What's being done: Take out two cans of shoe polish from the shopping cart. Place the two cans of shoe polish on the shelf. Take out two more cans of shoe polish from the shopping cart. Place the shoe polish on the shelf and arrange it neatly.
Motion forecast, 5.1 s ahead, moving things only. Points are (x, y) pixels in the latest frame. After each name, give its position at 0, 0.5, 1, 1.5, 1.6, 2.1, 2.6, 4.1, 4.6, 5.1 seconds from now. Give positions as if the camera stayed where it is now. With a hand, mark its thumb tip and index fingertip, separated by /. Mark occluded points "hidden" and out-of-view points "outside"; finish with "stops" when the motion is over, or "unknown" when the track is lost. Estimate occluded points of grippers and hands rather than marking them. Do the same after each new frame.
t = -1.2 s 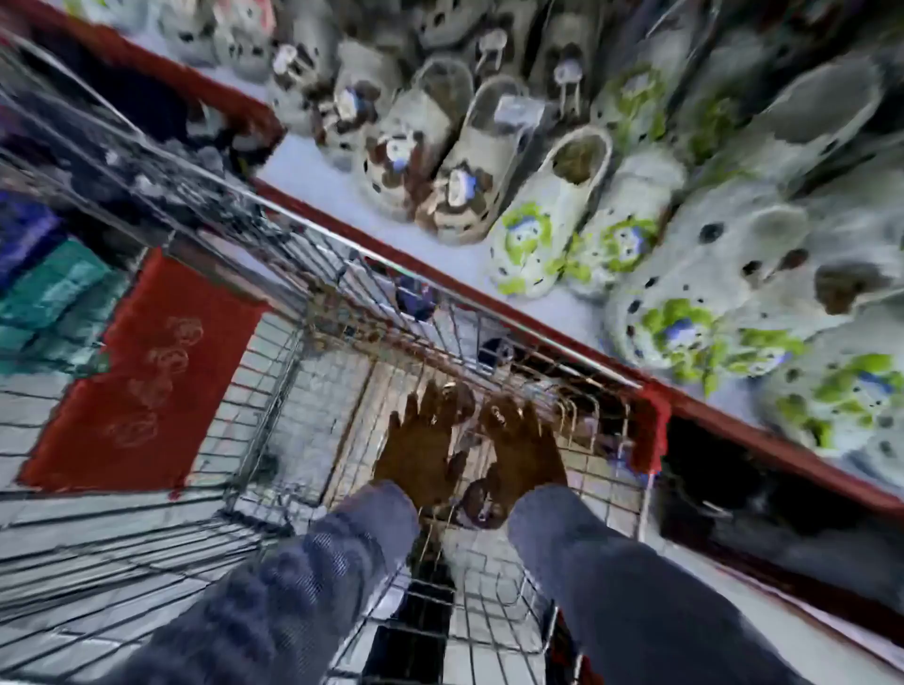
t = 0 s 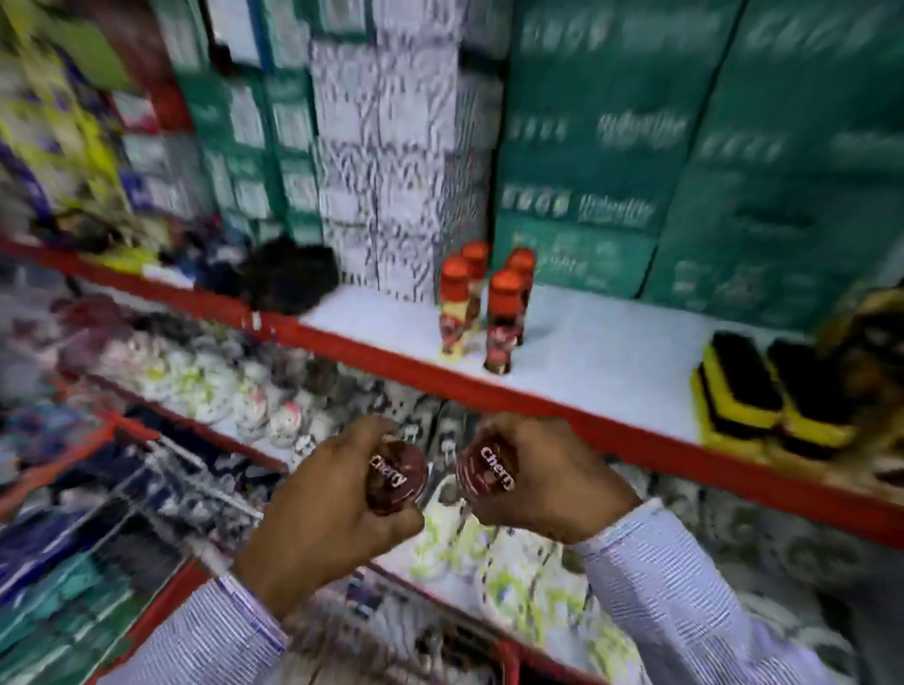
round dark red Cherry shoe polish tin: (395, 477) (578, 349) (569, 354) stops
round dark red Cherry shoe polish tin: (487, 468) (640, 356) (618, 362) stops
round dark red Cherry shoe polish tin: hidden hidden hidden hidden hidden hidden hidden (597, 369) (582, 384) (580, 381)
round dark red Cherry shoe polish tin: hidden hidden hidden hidden hidden hidden hidden (649, 385) (638, 396) (634, 395)
left hand: (423, 518)/(406, 434) (600, 385)/(589, 312) (584, 371)/(565, 323) (563, 429)/(579, 376) (511, 501)/(521, 439) outside outside (601, 384)/(564, 336) (581, 360)/(586, 360) (584, 355)/(590, 358)
right hand: (475, 518)/(476, 453) (633, 386)/(650, 328) (611, 378)/(623, 358) (598, 425)/(627, 348) (560, 484)/(583, 405) outside outside (630, 396)/(635, 381) (630, 390)/(620, 375) (631, 382)/(615, 367)

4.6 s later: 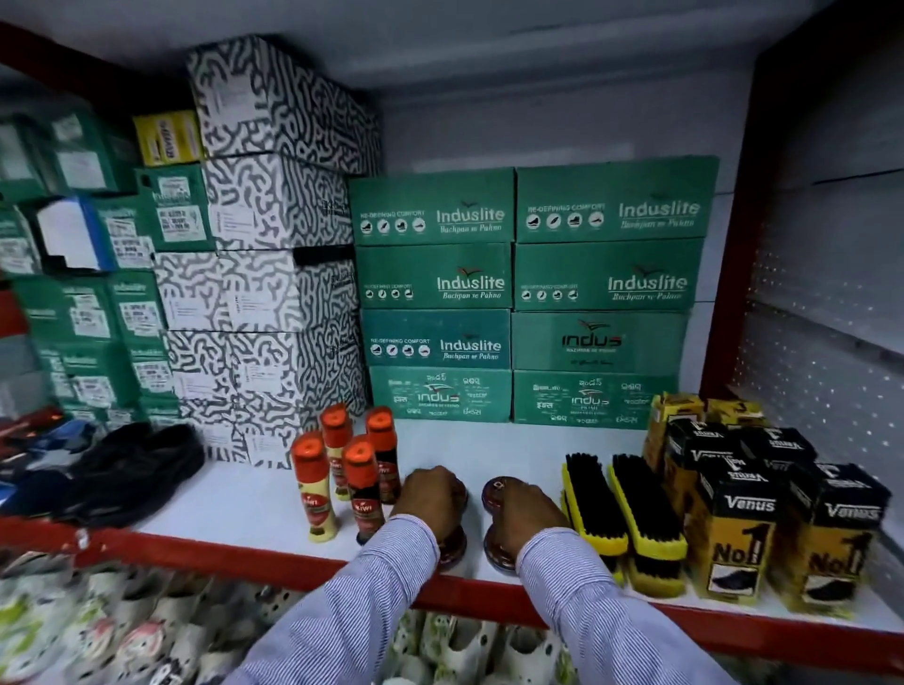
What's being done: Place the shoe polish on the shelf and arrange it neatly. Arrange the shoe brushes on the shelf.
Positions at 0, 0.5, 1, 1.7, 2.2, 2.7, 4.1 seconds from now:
round dark red Cherry shoe polish tin: (500, 549) (499, 546) (501, 546) (494, 543) (494, 544) (499, 549) (519, 551)
left hand: (454, 509)/(461, 505) (456, 502)/(466, 500) (456, 530)/(455, 510) (466, 534)/(464, 525) (468, 537)/(469, 527) (468, 536)/(472, 514) (667, 534)/(684, 448)
right hand: (500, 536)/(492, 519) (502, 525)/(488, 509) (501, 530)/(504, 516) (494, 546)/(484, 543) (494, 548)/(486, 533) (504, 537)/(504, 512) (748, 481)/(742, 405)

